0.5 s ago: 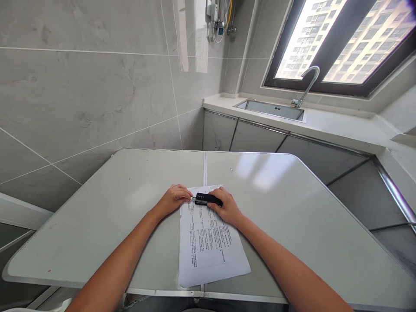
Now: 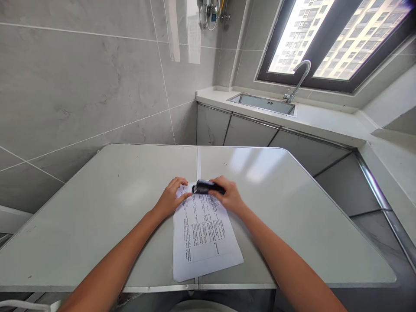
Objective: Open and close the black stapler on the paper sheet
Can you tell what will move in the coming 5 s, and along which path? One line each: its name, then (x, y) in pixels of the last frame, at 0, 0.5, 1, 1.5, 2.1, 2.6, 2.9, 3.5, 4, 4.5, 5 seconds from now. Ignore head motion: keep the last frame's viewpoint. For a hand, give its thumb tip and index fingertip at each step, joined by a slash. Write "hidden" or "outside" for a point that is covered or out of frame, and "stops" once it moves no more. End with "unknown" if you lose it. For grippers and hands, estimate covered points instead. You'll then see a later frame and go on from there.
black stapler with orange button: (209, 188) (231, 192) (224, 194) (223, 194) (233, 185) (183, 192) (215, 189) (227, 190) (227, 190) (218, 201) (176, 206)
printed white paper sheet: (203, 230) (196, 220) (193, 220) (193, 220) (193, 220) (187, 223) (222, 218) (234, 216) (234, 216) (227, 226) (179, 235)
left hand: (191, 195)/(189, 188) (190, 201)/(191, 187) (191, 205)/(198, 196) (190, 205)/(198, 197) (189, 205)/(196, 195) (160, 174)/(163, 177) (161, 175)/(165, 178) (158, 174)/(161, 177) (159, 174)/(161, 178) (158, 175)/(161, 178) (146, 171)/(141, 178)
right hand: (210, 191)/(208, 184) (230, 195)/(227, 190) (224, 194)/(212, 188) (224, 195)/(210, 189) (236, 188)/(227, 176) (184, 198)/(175, 184) (216, 195)/(210, 181) (255, 175)/(262, 181) (251, 174)/(254, 180) (218, 198)/(207, 192) (177, 201)/(168, 195)

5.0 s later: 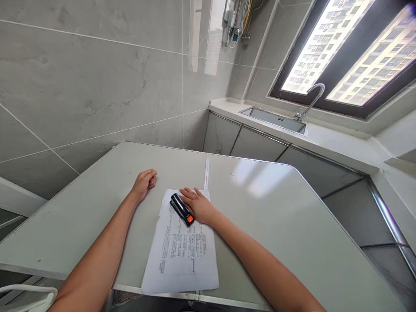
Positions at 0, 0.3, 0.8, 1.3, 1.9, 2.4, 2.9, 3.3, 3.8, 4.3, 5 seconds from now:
black stapler with orange button: (182, 210) (169, 200) stops
printed white paper sheet: (183, 240) (166, 228) stops
small strip of staples: (233, 173) (233, 173) (229, 176) (224, 176) (172, 168) (176, 170) stops
left hand: (158, 172)/(153, 178) (155, 171)/(152, 178) (162, 173)/(160, 181) (163, 174)/(160, 181) (162, 173)/(160, 181) (165, 175)/(164, 182) (171, 185)/(173, 185) (171, 186)/(173, 186) (171, 182)/(172, 182) (170, 183)/(169, 187) (168, 182)/(169, 184)
right hand: (184, 205)/(176, 198) (173, 196)/(167, 190) (234, 176)/(229, 176) (228, 178)/(225, 176) (170, 171)/(171, 170) (204, 181)/(203, 180) (201, 184)/(198, 184) (199, 184)/(196, 185) (209, 176)/(206, 176) (199, 179)/(199, 182) (195, 204)/(196, 199)

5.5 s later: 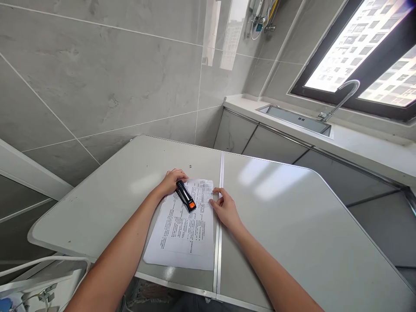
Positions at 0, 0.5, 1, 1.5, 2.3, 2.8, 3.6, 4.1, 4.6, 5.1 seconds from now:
black stapler with orange button: (185, 196) (185, 196) (198, 197) (217, 198) (223, 189) (225, 191) (224, 191) (224, 188) (223, 185) (227, 191)
printed white paper sheet: (184, 224) (183, 223) (200, 224) (218, 226) stops
small strip of staples: hidden hidden hidden hidden hidden hidden hidden hidden (194, 185) (216, 181)
left hand: (186, 180)/(189, 182) (185, 175)/(187, 173) (184, 174)/(186, 173) (197, 184)/(200, 187) (207, 201)/(209, 188) (210, 195)/(209, 190) (209, 195)/(209, 190) (193, 170)/(203, 173) (198, 180)/(201, 177) (201, 176)/(204, 181)
right hand: (212, 200)/(212, 193) (208, 202)/(204, 203) (222, 201)/(218, 203) (240, 206)/(237, 210) (229, 196)/(227, 189) (239, 189)/(236, 189) (237, 189)/(236, 194) (226, 192)/(223, 186) (229, 191)/(223, 185) (224, 190)/(224, 185)

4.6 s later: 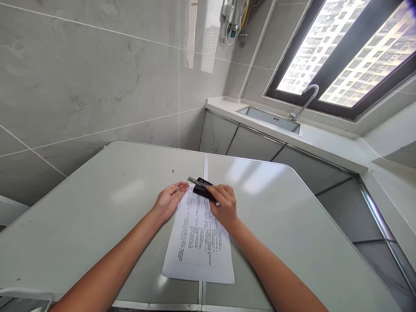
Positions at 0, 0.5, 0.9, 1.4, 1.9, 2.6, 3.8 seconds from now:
black stapler with orange button: (204, 190) (208, 196) (212, 196) (212, 196) (212, 196) (211, 194) (211, 191)
small strip of staples: (173, 171) (173, 171) (173, 171) hidden hidden (190, 192) hidden
small strip of staples: (175, 192) (199, 185) (214, 180) (230, 175) stops
left hand: (180, 186)/(183, 182) (181, 182)/(186, 187) (191, 196)/(195, 187) (175, 180)/(177, 175) (176, 182)/(178, 181) (191, 190)/(194, 191) (193, 197)/(195, 192)
right hand: (211, 195)/(205, 189) (206, 194)/(206, 189) (192, 197)/(184, 197) (230, 173)/(232, 176) unknown

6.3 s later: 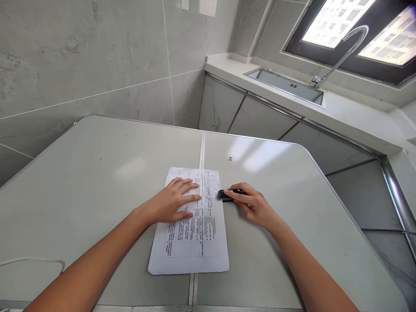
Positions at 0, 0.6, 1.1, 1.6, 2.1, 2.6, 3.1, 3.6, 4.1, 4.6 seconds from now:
black stapler with orange button: (232, 196) (228, 197) (246, 176) (206, 198) (237, 203) stops
printed white paper sheet: (191, 220) (191, 220) (191, 220) (207, 222) (237, 224) stops
left hand: (192, 215)/(203, 201) (191, 215)/(202, 200) (191, 201)/(197, 191) (148, 158)/(144, 172) (144, 156)/(144, 170) (142, 156)/(145, 165) (144, 156)/(146, 167) (146, 156)/(147, 168) stops
right hand: (241, 199)/(224, 192) (239, 203)/(218, 195) (245, 182)/(246, 172) (214, 206)/(208, 193) (250, 196)/(246, 193) (258, 172)/(264, 180) (258, 172)/(261, 180) (247, 188)/(245, 178) (247, 187)/(244, 180) (247, 183)/(245, 179)

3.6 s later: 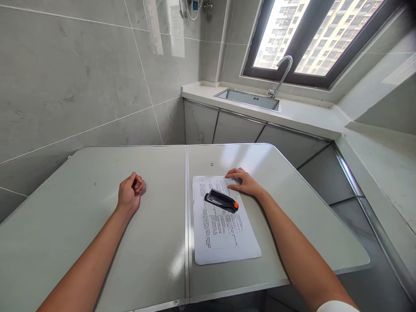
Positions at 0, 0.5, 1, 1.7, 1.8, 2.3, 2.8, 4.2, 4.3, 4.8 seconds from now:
black stapler with orange button: (221, 201) (221, 201) (221, 201) (212, 210) (208, 212) (171, 217) (152, 214) stops
printed white paper sheet: (222, 219) (222, 219) (223, 219) (212, 232) (208, 234) (167, 240) (145, 237) stops
left hand: (137, 173)/(139, 183) (139, 173)/(140, 183) (139, 174)/(141, 183) (140, 174)/(142, 184) (140, 174)/(142, 184) (131, 173)/(124, 188) (127, 173)/(119, 187) (130, 173)/(122, 188) (130, 173)/(122, 188) (140, 175)/(132, 190)
right hand: (228, 186)/(225, 178) (228, 185)/(225, 180) (227, 182)/(225, 180) (206, 200)/(193, 196) (202, 201)/(190, 197) (166, 206)/(157, 201) (171, 186)/(164, 181) (187, 165)/(187, 167) (201, 165)/(203, 168) (227, 174)/(230, 180)

